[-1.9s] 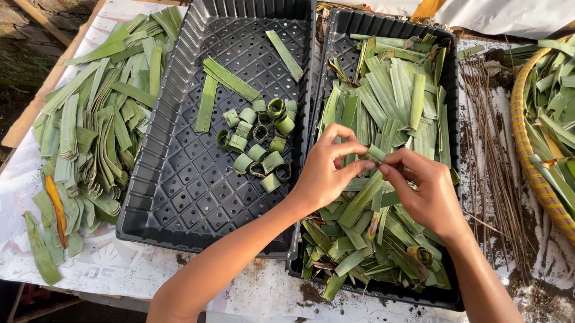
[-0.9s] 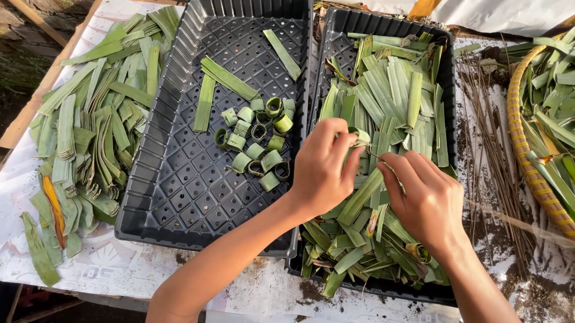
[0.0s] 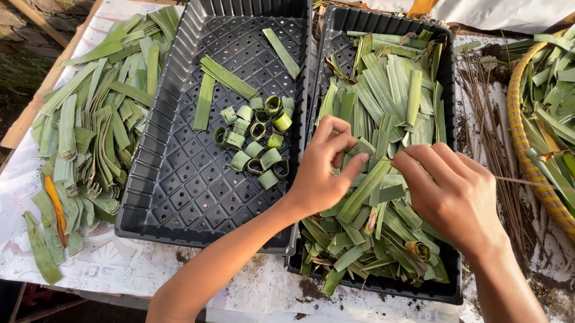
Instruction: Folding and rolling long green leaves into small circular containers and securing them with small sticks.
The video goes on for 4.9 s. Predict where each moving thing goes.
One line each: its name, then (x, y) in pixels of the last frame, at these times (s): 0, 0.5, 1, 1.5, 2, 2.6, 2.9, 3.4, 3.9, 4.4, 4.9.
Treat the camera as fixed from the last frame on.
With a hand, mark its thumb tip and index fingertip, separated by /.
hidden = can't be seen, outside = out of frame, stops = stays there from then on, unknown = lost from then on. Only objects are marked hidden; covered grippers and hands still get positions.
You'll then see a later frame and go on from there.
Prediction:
rolled green leaf ring: (361, 148) (361, 147) (344, 150) (294, 143) (279, 140) (286, 145) stops
thin wooden stick: (481, 176) (483, 197) (477, 203) (464, 196) (464, 188) (459, 190) stops
flat green leaf strip: hidden hidden hidden hidden hidden hidden hidden (367, 134) (343, 123) (339, 121) hidden
left hand: (368, 156)/(359, 157) (364, 152)/(360, 156) (348, 154)/(349, 155) (293, 154)/(290, 152) (274, 152)/(268, 142) (365, 154)/(366, 145) (360, 148)/(362, 145) (360, 147)/(350, 132) (344, 148)/(343, 144) (332, 145)/(326, 131) (365, 163)/(363, 148)
right hand: (427, 156)/(402, 167) (382, 171)/(393, 161) (381, 160)/(381, 167) (363, 168)/(366, 171) (370, 166)/(372, 169) (368, 155)/(367, 148) (364, 161)/(365, 152) (374, 156)/(375, 154) (373, 142)/(370, 137) (339, 137)/(351, 131) (373, 141)/(382, 134)

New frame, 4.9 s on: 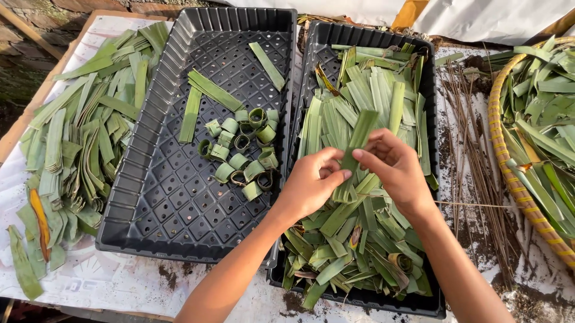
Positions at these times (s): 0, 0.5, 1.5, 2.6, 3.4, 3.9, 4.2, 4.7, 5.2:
thin wooden stick: (436, 202) (436, 202) (436, 202) (436, 202) (436, 202) (436, 202) (436, 202) (429, 200) (416, 182)
green leaf strip for rolling: (358, 144) (361, 165) (359, 159) (356, 162) (366, 154) (365, 154) (361, 154) (341, 145) (333, 142)
left hand: (346, 175)/(345, 160) (360, 176)/(363, 163) (345, 169)/(353, 162) (345, 166)/(361, 156) (358, 164)/(360, 157) (358, 162)/(359, 156) (357, 161)/(358, 155) (337, 148)/(338, 145) (331, 146)/(331, 144)
right hand: (352, 154)/(361, 147) (381, 156)/(362, 154) (363, 158)/(365, 144) (350, 170)/(366, 173) (363, 158)/(370, 169) (363, 157)/(370, 169) (359, 158)/(366, 167) (342, 189)/(346, 189) (381, 154)/(376, 155)

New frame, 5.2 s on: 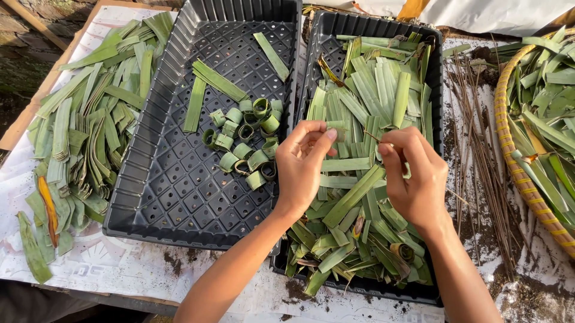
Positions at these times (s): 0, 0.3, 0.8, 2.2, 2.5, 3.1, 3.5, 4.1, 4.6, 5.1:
thin wooden stick: (419, 170) (441, 186) (452, 201) (454, 213) (455, 181) (415, 188) (444, 180) (443, 181) (464, 178) (454, 174)
green leaf strip for rolling: (335, 130) (349, 136) (353, 137) (363, 145) (364, 144) (354, 155) (365, 145) (362, 153) (353, 142) (362, 159)
left hand: (334, 133)/(334, 132) (347, 142)/(346, 141) (352, 144)/(353, 143) (359, 152)/(364, 154) (350, 145)/(359, 144) (341, 153)/(350, 148) (355, 157)/(365, 142) (358, 155)/(363, 156) (338, 152)/(350, 157) (355, 169)/(360, 167)
right hand: (384, 142)/(379, 143) (369, 150)/(357, 155) (372, 150)/(361, 158) (375, 156)/(367, 169) (378, 148)/(372, 160) (367, 154)/(361, 167) (371, 144)/(373, 158) (367, 160)/(384, 165) (372, 160)/(377, 157) (382, 170)/(380, 178)

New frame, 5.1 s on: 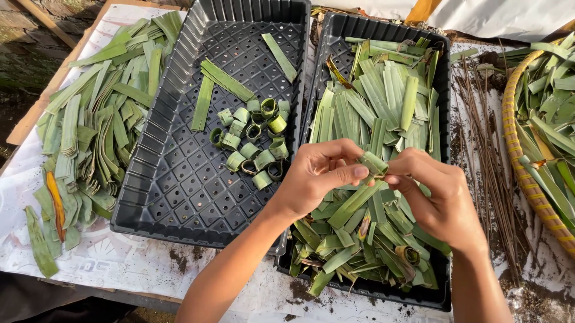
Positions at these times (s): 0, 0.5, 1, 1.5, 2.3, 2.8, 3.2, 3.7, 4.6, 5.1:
thin wooden stick: (467, 181) (455, 197) (442, 212) (460, 203) (338, 201) (371, 185) (397, 173) (453, 196) (452, 205) (452, 205)
green leaf strip for rolling: (373, 164) (366, 148) (370, 143) (365, 154) (280, 153) (265, 134) (264, 136) stops
dark green leaf strip: hidden hidden hidden hidden hidden hidden hidden hidden (333, 129) (353, 147)
left hand: (367, 174)/(372, 172) (349, 158)/(361, 162) (368, 156)/(361, 151) (366, 160)/(361, 162) (268, 163)/(262, 152) (255, 154)/(252, 130) (287, 154)/(284, 132) (330, 174)/(334, 157) (323, 159)/(330, 160) (354, 150)/(359, 153)
right hand: (392, 175)/(390, 183) (407, 146)/(401, 164) (384, 177)/(390, 177) (439, 165)/(423, 161) (294, 159)/(293, 160) (275, 143)/(271, 137) (336, 136)/(341, 131) (377, 171)/(379, 155) (338, 113)/(342, 107) (375, 116)/(380, 114)

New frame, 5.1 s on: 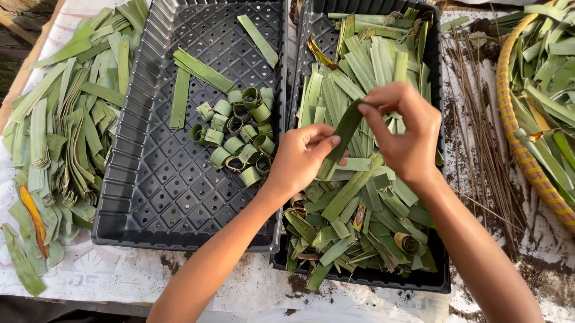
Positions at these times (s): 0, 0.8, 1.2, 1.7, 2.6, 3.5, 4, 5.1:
green leaf strip for rolling: hidden hidden (337, 105) (342, 128) (361, 153) (350, 147) (348, 141) (370, 137)
left hand: (343, 141)/(349, 143) (305, 141)/(305, 112) (320, 138)/(312, 107) (347, 138)/(352, 143) (366, 152)/(366, 140) (345, 140)/(356, 130) (335, 145)/(350, 129) (365, 149)/(364, 147)
right hand: (362, 102)/(368, 100) (331, 134)/(346, 117) (346, 121)/(350, 117) (357, 123)/(362, 102) (375, 144)/(365, 136) (355, 151)/(350, 139) (343, 159)/(356, 143) (367, 145)/(377, 151)

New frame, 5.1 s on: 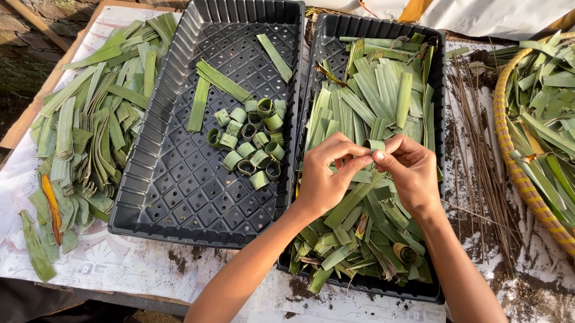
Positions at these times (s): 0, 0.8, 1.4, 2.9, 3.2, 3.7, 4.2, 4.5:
thin wooden stick: (447, 205) (446, 201) (432, 195) (427, 210) (416, 210) (414, 210) (439, 198) (432, 192)
green leaf strip for rolling: (376, 146) (360, 138) (353, 138) (359, 148) (358, 144) (357, 145) (367, 143) (373, 153)
left hand: (371, 156)/(371, 154) (355, 142)/(356, 139) (349, 140)/(350, 139) (359, 158)/(360, 161) (358, 153)/(358, 155) (357, 154)/(355, 158) (359, 148)/(361, 143) (360, 153)/(367, 150)
right hand: (372, 155)/(382, 160) (366, 181)/(368, 182) (373, 155)/(360, 156) (376, 159)/(368, 170) (372, 155)/(364, 166) (372, 162)/(364, 174) (381, 155)/(371, 162) (389, 159)/(377, 168)

